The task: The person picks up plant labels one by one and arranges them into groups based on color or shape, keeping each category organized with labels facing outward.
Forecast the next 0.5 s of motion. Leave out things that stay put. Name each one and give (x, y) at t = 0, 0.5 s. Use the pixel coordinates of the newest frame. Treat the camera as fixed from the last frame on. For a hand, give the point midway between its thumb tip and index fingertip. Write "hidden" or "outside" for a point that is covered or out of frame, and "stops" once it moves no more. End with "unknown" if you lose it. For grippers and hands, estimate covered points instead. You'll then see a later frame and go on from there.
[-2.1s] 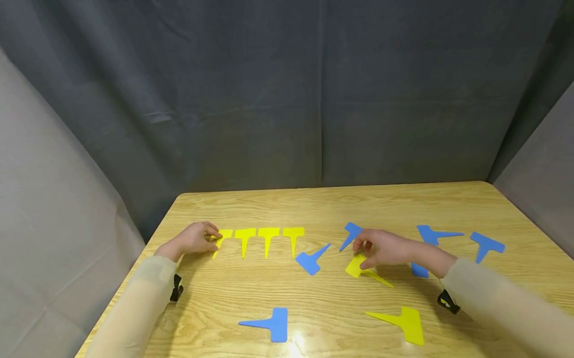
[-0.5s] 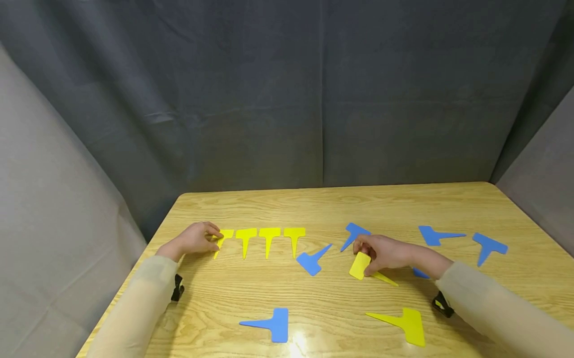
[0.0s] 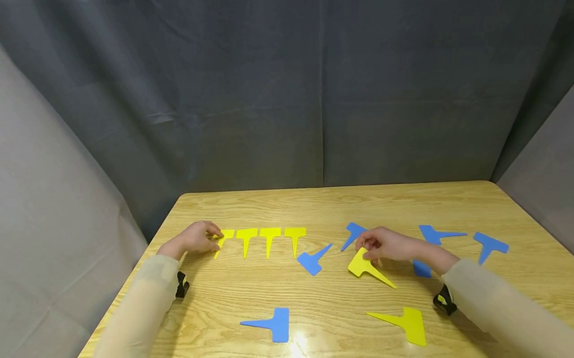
yellow T-shaped plant label: (364, 266) (354, 244)
left hand: (232, 240) (239, 230)
right hand: (367, 253) (361, 235)

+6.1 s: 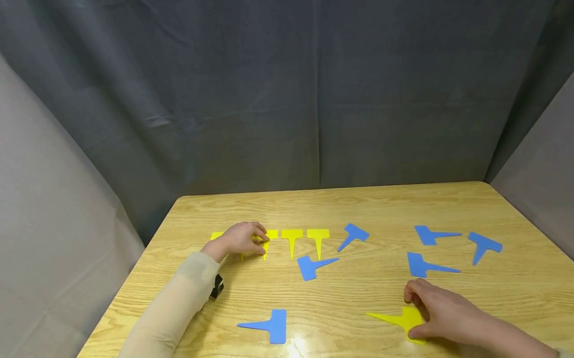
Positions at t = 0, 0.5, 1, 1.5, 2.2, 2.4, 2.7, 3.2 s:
yellow T-shaped plant label: (407, 321) (413, 316) (412, 309) (414, 306) (414, 307) (413, 306) (411, 293) (384, 255)
right hand: (412, 315) (417, 308) (418, 308) (423, 301) (427, 301) (425, 300) (425, 297) (395, 250)

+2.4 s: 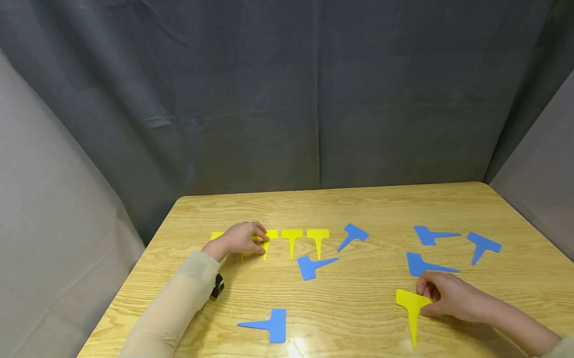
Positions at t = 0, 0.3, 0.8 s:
yellow T-shaped plant label: (413, 305) (410, 293) (383, 255)
right hand: (424, 300) (424, 296) (394, 250)

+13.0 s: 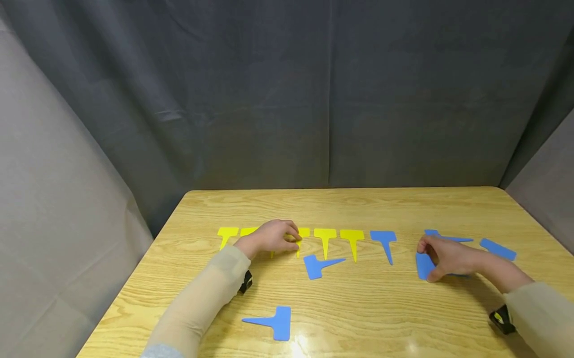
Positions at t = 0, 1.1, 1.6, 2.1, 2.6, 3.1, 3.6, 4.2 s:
blue T-shaped plant label: (429, 267) (427, 237) (418, 236) (417, 237) stops
right hand: (426, 265) (432, 225) (426, 227) (426, 233) (424, 236) (424, 236) (424, 235) (432, 224)

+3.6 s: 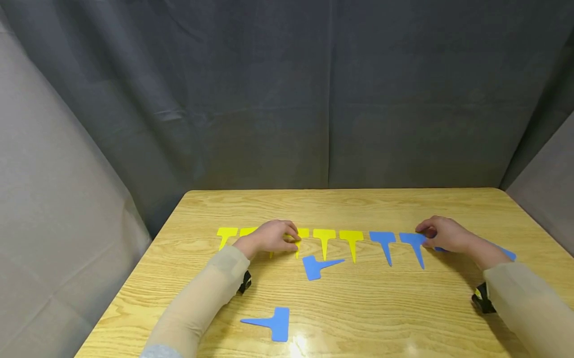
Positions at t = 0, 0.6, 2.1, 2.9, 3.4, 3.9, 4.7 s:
right hand: (424, 236) (432, 225) (441, 241) (436, 238) (440, 233) stops

